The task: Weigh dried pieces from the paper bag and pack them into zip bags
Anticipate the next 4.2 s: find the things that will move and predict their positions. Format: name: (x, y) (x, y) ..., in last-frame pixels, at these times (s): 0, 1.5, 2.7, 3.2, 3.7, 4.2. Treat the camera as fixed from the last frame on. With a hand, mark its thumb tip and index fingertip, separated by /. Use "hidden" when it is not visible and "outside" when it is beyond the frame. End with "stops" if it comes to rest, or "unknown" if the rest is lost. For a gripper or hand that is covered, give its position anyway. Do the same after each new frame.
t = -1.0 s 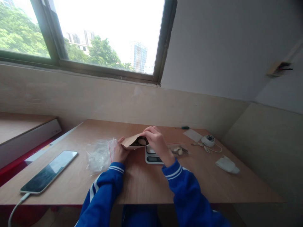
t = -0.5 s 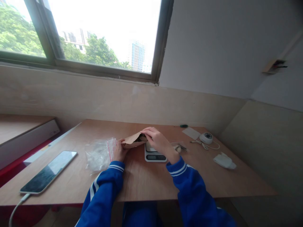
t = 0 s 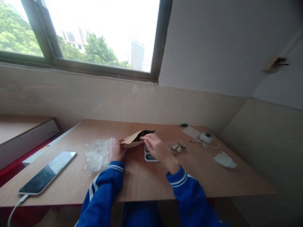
brown paper bag with red label: (136, 139) (137, 146) (134, 139) (135, 142) (135, 143) (135, 141)
left hand: (128, 147)/(124, 140) (125, 147)/(125, 140) (122, 146)/(121, 139) stops
right hand: (146, 141)/(140, 138) (140, 154)/(138, 152) (154, 141)/(154, 135) (140, 149)/(133, 146) unknown

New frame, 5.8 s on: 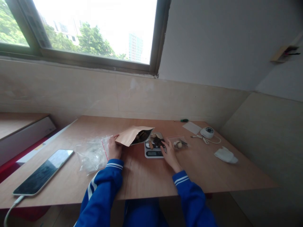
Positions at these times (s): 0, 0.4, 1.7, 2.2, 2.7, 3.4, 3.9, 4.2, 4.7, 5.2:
brown paper bag with red label: (134, 136) (133, 136) hidden (125, 124) (130, 125) (129, 127) stops
clear zip bag with red seal: hidden hidden hidden hidden hidden hidden (132, 143) (127, 145) (142, 146) (147, 139)
clear zip bag with red seal: hidden hidden hidden hidden hidden hidden hidden hidden (130, 166) (124, 161)
right hand: (163, 146)/(161, 142) (155, 147)/(152, 143) (138, 157)/(133, 149) (142, 178)/(136, 181) (143, 176)/(137, 180) (144, 177)/(137, 180) (140, 154)/(136, 152) (136, 154)/(134, 154) (142, 156)/(138, 156) (163, 140)/(163, 137)

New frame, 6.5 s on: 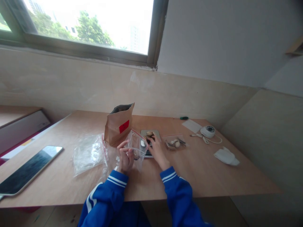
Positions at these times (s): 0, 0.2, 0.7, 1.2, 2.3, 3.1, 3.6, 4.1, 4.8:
clear zip bag with red seal: (137, 149) (137, 149) (137, 149) (137, 149) (136, 151) (134, 152) (139, 145) (145, 155) (150, 160)
bunch of tan and dark dried slices: (151, 137) (151, 137) (151, 136) (145, 137) hidden (135, 150) (141, 147) (143, 157) (149, 163)
left hand: (130, 150)/(130, 151) (131, 149)/(131, 150) (130, 149)/(130, 149) (131, 149)/(131, 150) (129, 150)/(129, 150) (125, 150)/(123, 150) (127, 144)/(123, 138) (130, 145)/(132, 149) (139, 149)/(140, 148)
right hand: (147, 142)/(147, 138) (147, 145)/(146, 140) (151, 141)/(148, 141) (148, 135)/(146, 136) (152, 135)/(150, 132) (134, 148)/(142, 137) (151, 140)/(149, 136) (160, 147)/(159, 148) (165, 154)/(163, 154)

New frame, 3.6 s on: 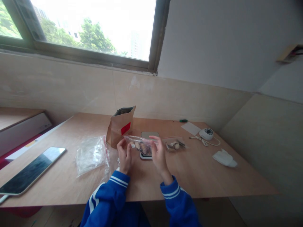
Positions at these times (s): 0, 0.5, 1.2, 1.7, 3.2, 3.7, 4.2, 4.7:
clear zip bag with red seal: (141, 146) (146, 156) (151, 161) (152, 162) (152, 163) stops
bunch of tan and dark dried slices: (142, 148) (144, 158) (151, 164) (152, 164) (152, 165) (153, 165) (153, 167) (153, 168)
left hand: (129, 145)/(125, 140) (132, 146)/(133, 150) (141, 150)/(141, 150) (141, 150)/(139, 150) (143, 152)/(142, 151) (144, 152)/(142, 153) (146, 154)/(144, 153) (146, 154)/(144, 153)
right hand: (152, 141)/(150, 137) (161, 148)/(160, 150) (165, 155)/(164, 156) (168, 155)/(165, 155) (166, 156)/(163, 155) (168, 157)/(166, 155) (163, 157)/(162, 157) (164, 157)/(163, 156)

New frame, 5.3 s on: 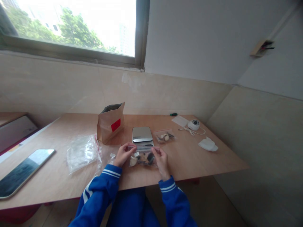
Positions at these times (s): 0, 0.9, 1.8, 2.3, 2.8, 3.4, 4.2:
clear zip bag with red seal: (143, 157) (142, 158) (135, 155) (136, 154) (135, 156) (143, 158) (164, 145)
bunch of tan and dark dried slices: (143, 160) (142, 161) (136, 157) (137, 154) (135, 159) (144, 160) (164, 147)
left hand: (137, 148)/(135, 147) (138, 149)/(137, 148) (132, 149)/(134, 148) (131, 148)/(132, 147) (134, 150)/(135, 148) (137, 152)/(137, 156) (133, 147)/(133, 153)
right hand: (153, 148)/(152, 148) (150, 150)/(149, 150) (140, 145)/(137, 148) (142, 145)/(140, 148) (139, 147)/(138, 148) (151, 148)/(146, 151) (166, 152)/(167, 143)

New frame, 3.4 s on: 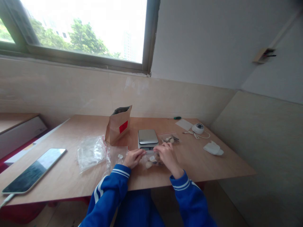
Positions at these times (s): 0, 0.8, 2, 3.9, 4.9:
brown paper bag with red label: (118, 125) (118, 125) (129, 128) (133, 138) (132, 136)
clear zip bag with red seal: (151, 159) (170, 148) (172, 140) stops
bunch of tan and dark dried slices: (152, 161) (170, 150) (172, 141) stops
left hand: (144, 153)/(145, 157) (140, 148)/(140, 154) (117, 140)/(116, 134) (113, 144)/(119, 133) (114, 142)/(118, 132)
right hand: (158, 149)/(153, 152) (171, 154)/(173, 146) (147, 149)/(146, 135) (131, 136)/(130, 131) (153, 140)/(154, 136)

